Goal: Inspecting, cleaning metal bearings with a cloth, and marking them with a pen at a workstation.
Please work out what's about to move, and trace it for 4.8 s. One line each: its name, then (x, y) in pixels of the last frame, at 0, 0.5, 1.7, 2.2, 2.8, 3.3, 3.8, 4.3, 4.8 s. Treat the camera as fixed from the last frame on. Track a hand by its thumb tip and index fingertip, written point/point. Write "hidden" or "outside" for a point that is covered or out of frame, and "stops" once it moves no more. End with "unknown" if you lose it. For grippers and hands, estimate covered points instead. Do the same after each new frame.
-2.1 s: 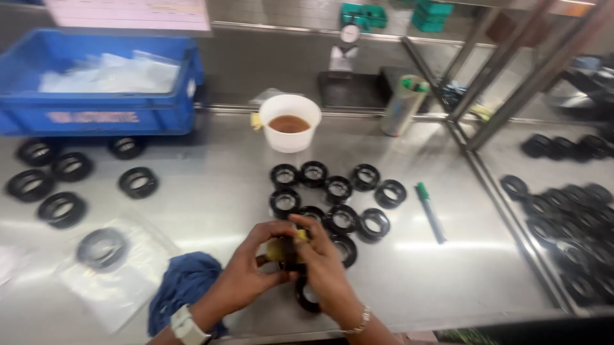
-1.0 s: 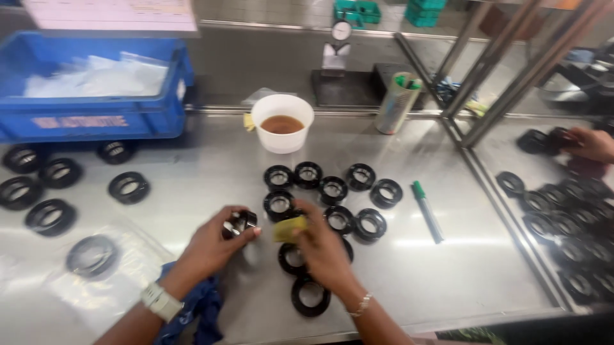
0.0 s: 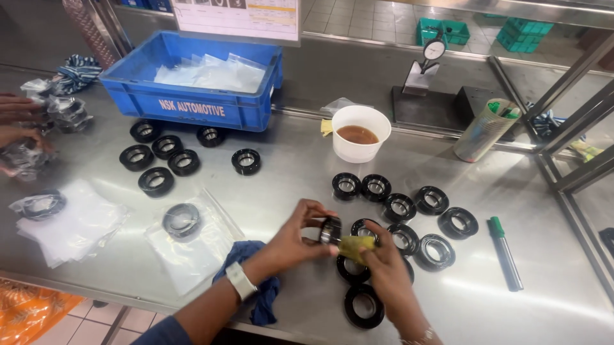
yellow wiping cloth: (356, 248) (345, 239) (400, 250) (400, 258) (350, 241) (351, 254) (348, 239) (333, 254) (348, 241)
black bearing ring: (330, 231) (334, 244) (247, 178) (247, 169) stops
black bearing ring: (346, 185) (346, 185) (346, 185) (329, 207) (349, 239) (338, 248) (308, 216) (226, 187) (226, 187)
black bearing ring: (365, 231) (365, 231) (365, 231) (365, 231) (365, 231) (365, 231) (365, 231) (315, 226) (346, 244)
left hand: (337, 251)/(324, 213) (344, 272)/(347, 219) (246, 175)/(255, 164) (337, 225)/(322, 204) (349, 245)/(338, 213) (357, 285)/(355, 229) (327, 232)/(317, 207) (324, 246)/(328, 205) (343, 265)/(355, 229)
right hand: (364, 246)/(369, 226) (353, 242)/(351, 216) (409, 255)/(402, 236) (410, 259)/(404, 241) (358, 236)/(362, 217) (354, 242)/(354, 219) (351, 245)/(357, 217) (345, 248)/(333, 232) (359, 245)/(367, 222)

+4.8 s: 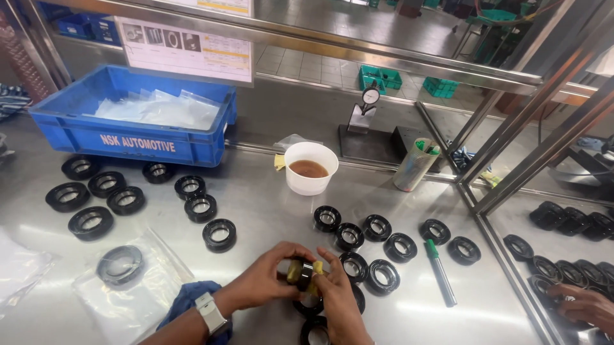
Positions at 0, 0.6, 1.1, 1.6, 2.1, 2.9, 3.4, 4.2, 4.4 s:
yellow wiping cloth: (305, 272) (305, 270) (300, 244) (320, 265) (310, 271) (329, 252) (308, 267) (316, 258) (315, 255)
black bearing ring: (303, 275) (300, 268) (235, 237) (222, 224) stops
black bearing ring: (327, 218) (327, 218) (321, 220) (272, 252) (314, 271) (276, 242) (244, 226) stops
black bearing ring: (349, 236) (349, 236) (349, 236) (349, 236) (349, 236) (349, 232) (311, 244) (307, 260) (306, 260)
left hand: (301, 297)/(311, 259) (314, 287)/(309, 241) (249, 251)/(241, 223) (279, 270)/(274, 241) (309, 280)/(303, 248) (282, 258)/(270, 227) (289, 266)/(285, 223) (309, 260)/(307, 240) (309, 282)/(308, 232)
right hand: (315, 275)/(322, 252) (317, 274)/(320, 252) (310, 234)/(313, 222) (329, 265)/(329, 245) (312, 267)/(312, 247) (338, 253)/(347, 233) (318, 257)/(313, 245) (316, 258)/(319, 236) (319, 255)/(321, 232)

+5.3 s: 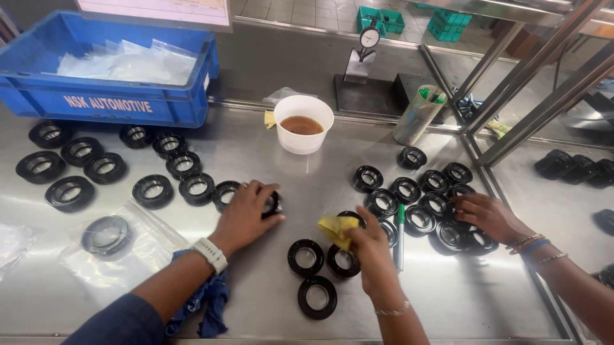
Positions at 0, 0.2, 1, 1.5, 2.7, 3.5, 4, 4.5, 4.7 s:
yellow wiping cloth: (337, 229) (348, 251) (325, 244) (317, 248) (311, 224) (341, 229) stops
black bearing ring: (183, 165) (183, 165) (183, 165) (183, 165) (183, 165) (94, 148) (67, 154) stops
black bearing ring: (197, 189) (197, 189) (197, 189) (197, 189) (197, 189) (78, 197) (74, 205) stops
black bearing ring: (227, 196) (227, 196) (227, 196) (227, 196) (227, 196) (100, 171) (87, 175) stops
black bearing ring: (269, 203) (253, 190) (232, 184) (232, 184) (232, 184) hidden hidden hidden hidden
black bearing ring: (349, 222) (349, 222) (285, 220) (256, 229) (270, 213) (151, 152) (115, 151) stops
left hand: (286, 218)/(278, 187) (261, 204)/(259, 179) (304, 235)/(290, 212) (263, 247)/(256, 218) (286, 223)/(280, 203) (167, 164)/(161, 140) (45, 251)/(31, 252) (67, 257)/(50, 263) (58, 254)/(40, 259)
right hand: (347, 229)/(357, 207) (366, 247)/(367, 229) (335, 235)/(335, 219) (325, 239)/(319, 231) (313, 229)/(322, 200) (352, 229)/(359, 201) (355, 222)/(363, 199) (350, 228)/(353, 202) (354, 230)/(358, 203)

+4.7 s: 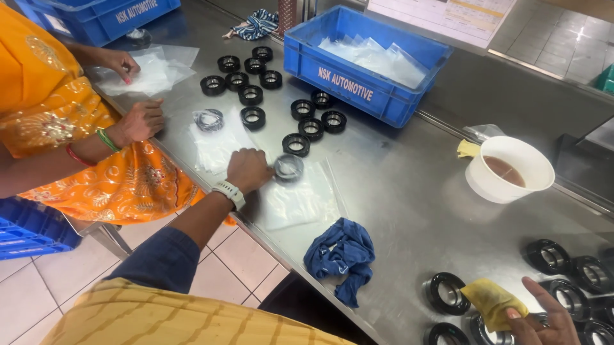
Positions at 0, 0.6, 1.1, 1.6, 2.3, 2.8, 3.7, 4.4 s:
yellow wiping cloth: (493, 303) (490, 301) (526, 336) (482, 310) (475, 294) (459, 290) outside (456, 302)
black bearing ring: (449, 292) (449, 292) (459, 311) (469, 289) (468, 288) (445, 281) (342, 145) (342, 145)
black bearing ring: (448, 336) (448, 336) (448, 336) (448, 336) (448, 336) (448, 336) outside (467, 304)
left hand: (272, 172)/(261, 169) (268, 169)/(257, 168) (442, 329)/(478, 292) (459, 308)/(485, 275) (475, 340)/(507, 268) (462, 251)/(451, 292) outside/(473, 327) (462, 324)/(461, 279)
right hand: (511, 312)/(531, 288) (508, 314)/(524, 287) outside/(566, 325) (494, 313)/(508, 293) (487, 295)/(489, 273) (470, 290)/(491, 259) outside (469, 306)/(480, 286)

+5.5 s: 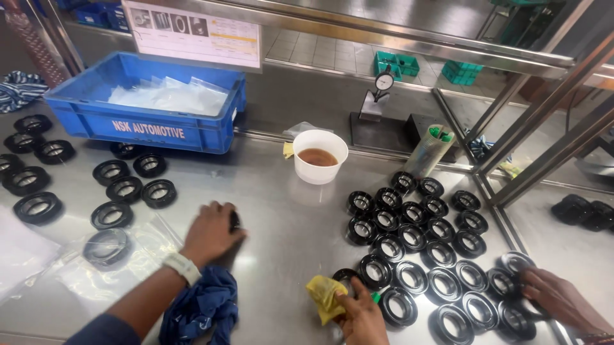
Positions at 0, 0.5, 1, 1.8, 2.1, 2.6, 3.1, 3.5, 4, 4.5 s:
yellow wiping cloth: (326, 296) (316, 285) (312, 270) (303, 271) (326, 247) (324, 268) (311, 270) (309, 274) (336, 281) (339, 282)
black bearing ring: (233, 222) (178, 208) stops
black bearing ring: (347, 282) (287, 257) (313, 268) (295, 266) (227, 217) (207, 213) stops
black bearing ring: (362, 230) (362, 230) (362, 230) (362, 230) (358, 230) (284, 243) (307, 271) (303, 273) (245, 232) (231, 231)
black bearing ring: (375, 271) (375, 271) (375, 271) (375, 271) (375, 271) (375, 271) (375, 271) (375, 271) (374, 271) (295, 257)
left hand: (246, 233)/(230, 210) (290, 283)/(291, 242) (307, 261)/(301, 249) (303, 253)/(306, 256) (237, 231)/(226, 208) (289, 265)/(288, 234) (313, 300)/(321, 244) (312, 280)/(313, 255) (255, 246)/(246, 218) (300, 278)/(299, 247)
right hand: (340, 288)/(350, 274) (328, 287)/(330, 263) (322, 269)/(333, 245) (307, 269)/(312, 239) (340, 240)/(356, 230) (332, 263)/(339, 245) (322, 262)/(327, 242) (315, 265)/(321, 246) (350, 277)/(369, 269) (342, 273)/(349, 254)

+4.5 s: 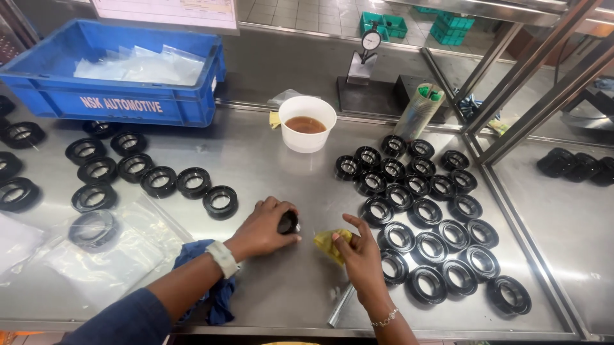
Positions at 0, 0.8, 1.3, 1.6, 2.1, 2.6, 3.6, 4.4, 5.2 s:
yellow wiping cloth: (332, 243) (315, 240) (327, 235) (348, 232) (338, 237) (329, 130) (307, 119) (301, 127) (304, 129)
black bearing ring: (287, 222) (306, 238) (279, 224) (232, 188) (154, 148) (134, 145) stops
blue rag: (204, 285) (204, 285) (204, 285) (204, 285) (204, 285) (204, 285) (204, 285) (231, 285) (240, 260)
left hand: (294, 243)/(291, 213) (314, 255)/(300, 200) (296, 237)/(288, 214) (245, 206)/(241, 176) (171, 161)/(163, 137) (284, 186)/(282, 174) (264, 216)/(261, 195) (233, 296)/(226, 273) (242, 282)/(230, 222)
right hand: (335, 235)/(342, 217) (318, 237)/(321, 211) (326, 238)/(336, 210) (353, 233)/(365, 207) (343, 237)/(351, 209) (327, 133)/(323, 125) (306, 118)/(309, 113) (298, 136)/(298, 126) (310, 130)/(306, 119)

